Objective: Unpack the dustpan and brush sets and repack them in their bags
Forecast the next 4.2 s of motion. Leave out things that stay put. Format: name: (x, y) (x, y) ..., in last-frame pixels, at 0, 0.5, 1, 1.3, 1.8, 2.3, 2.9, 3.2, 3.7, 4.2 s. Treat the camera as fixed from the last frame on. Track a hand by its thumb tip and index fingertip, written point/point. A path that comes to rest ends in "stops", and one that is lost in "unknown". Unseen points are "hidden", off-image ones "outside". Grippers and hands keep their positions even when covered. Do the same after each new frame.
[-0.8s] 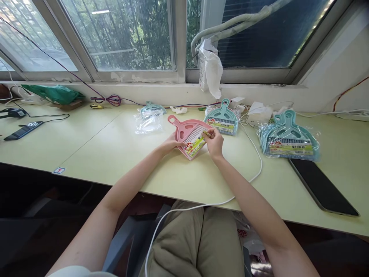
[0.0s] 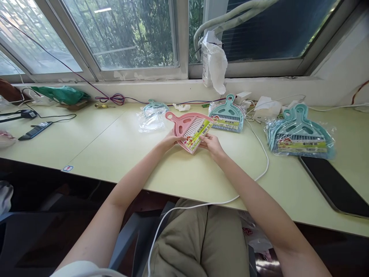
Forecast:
pink dustpan and brush set: (191, 129) (193, 126) (196, 131) (193, 134) (199, 129) (194, 131) (194, 125) (194, 124) (197, 124) (194, 127)
yellow-green printed label card: (199, 135) (202, 131) (204, 135) (201, 137) (207, 133) (202, 134) (201, 131) (200, 131) (205, 130) (202, 132)
clear plastic bag: (152, 121) (152, 121) (172, 125) (164, 123) (167, 116) (177, 117) (177, 99) (164, 100) (178, 103) (184, 111)
left hand: (189, 140)/(189, 125) (170, 128)/(169, 124) (171, 132)/(172, 128) (165, 129)/(168, 129) (166, 125)/(169, 124) (173, 123)/(175, 124) (175, 121)/(168, 113) (173, 122)/(151, 112) (177, 124)/(166, 109) (171, 119)/(168, 115)
right hand: (197, 135)/(198, 135) (200, 133)/(201, 132) (205, 136)/(203, 134) (202, 138)/(201, 136) (207, 135)/(206, 133) (202, 136)/(201, 134) (201, 132)/(202, 132) (200, 131)/(200, 132) (203, 129)/(205, 130) (200, 131)/(201, 130)

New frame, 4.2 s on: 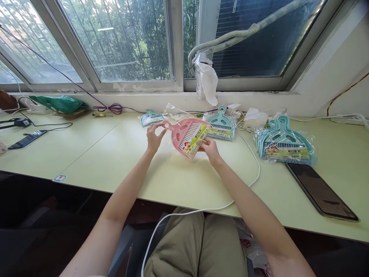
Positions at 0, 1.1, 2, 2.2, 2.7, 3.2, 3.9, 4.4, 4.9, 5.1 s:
clear plastic bag: (179, 121) (187, 128) (189, 129) stops
left hand: (167, 128)/(164, 125) (186, 142)/(190, 140) (185, 145)/(189, 139) (184, 144)/(187, 142) (183, 143)/(184, 144) (182, 144)/(185, 145) (179, 134)/(173, 129) (191, 145)/(190, 140) stops
right hand: (195, 140)/(196, 139) (198, 139)/(199, 138) (196, 141)/(198, 139) (194, 141)/(196, 140) (195, 141)/(197, 140) (196, 142)/(197, 140) (198, 138)/(200, 138) (196, 139)/(198, 139) (198, 140)/(198, 139) (204, 137)/(200, 138)

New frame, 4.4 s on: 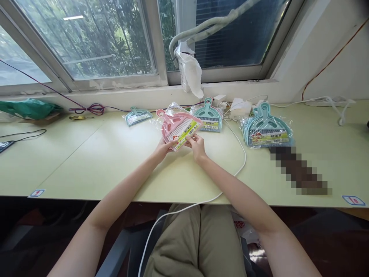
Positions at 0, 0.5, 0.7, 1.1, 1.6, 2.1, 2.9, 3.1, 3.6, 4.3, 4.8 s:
clear plastic bag: (176, 125) (176, 126) (178, 126) (181, 126) (182, 127) (179, 127) (176, 127) (181, 126) (180, 128) (174, 131) (178, 135)
left hand: (179, 141)/(178, 136) (177, 140)/(177, 136) (179, 141)/(178, 137) (180, 142)/(181, 139) (180, 141)/(180, 138) (178, 140)/(178, 136) (173, 137)/(173, 131) (178, 140)/(179, 136) (176, 140)/(175, 134) (164, 138)/(166, 133) (171, 144)/(173, 144)
right hand: (184, 135)/(186, 135) (186, 136)/(186, 135) (192, 131)/(189, 133) (197, 129)/(193, 133) (196, 126)/(192, 132) (186, 136)/(187, 134) (184, 135)/(186, 133) (187, 133)/(189, 132) (186, 136)/(188, 134) (196, 132)/(189, 126) (191, 131)/(192, 132)

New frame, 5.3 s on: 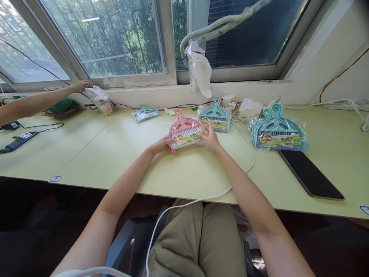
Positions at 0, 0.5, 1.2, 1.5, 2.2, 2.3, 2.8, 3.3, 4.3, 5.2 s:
pink dustpan and brush set: (186, 129) (189, 125) (195, 121) (213, 117) stops
yellow-green printed label card: (188, 138) (190, 135) (196, 132) (212, 128) stops
clear plastic bag: (186, 131) (189, 128) (195, 123) (213, 118) stops
left hand: (178, 141)/(180, 140) (180, 136)/(181, 133) (185, 131)/(180, 135) (199, 125)/(197, 127) (201, 122)/(199, 116) (202, 122)/(198, 115) (203, 127)/(197, 112) (197, 124)/(193, 114) (207, 131)/(213, 129) (208, 130)/(209, 130)
right hand: (198, 134)/(199, 125) (199, 134)/(201, 130) (208, 131)/(208, 129) (222, 129)/(224, 128) (224, 127)/(227, 121) (224, 126)/(228, 120) (221, 127)/(228, 121) (225, 128)/(228, 122) (227, 126)/(229, 118) (219, 129)/(214, 125)

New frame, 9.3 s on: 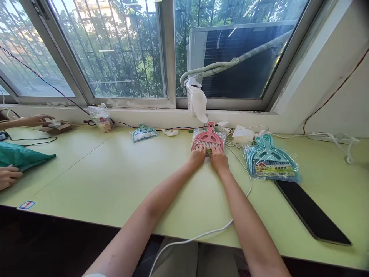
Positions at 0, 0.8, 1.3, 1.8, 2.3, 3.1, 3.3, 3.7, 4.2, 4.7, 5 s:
left hand: (203, 152)/(204, 150) (204, 153)/(207, 148) (204, 152)/(206, 148) (203, 152)/(204, 148) (204, 152)/(205, 149) (206, 157)/(207, 152) (206, 157)/(208, 151) (206, 156)/(207, 154) (207, 156)/(209, 154) (208, 155)/(210, 153) (191, 143)/(192, 136)
right hand: (214, 152)/(210, 148) (210, 154)/(206, 151) (212, 153)/(208, 153) (221, 152)/(218, 151) (211, 154)/(209, 155) (212, 154)/(209, 154) (211, 155)/(209, 156) (210, 155)/(209, 157) (210, 155)/(210, 157) (210, 155)/(209, 156) (208, 157)/(207, 158)

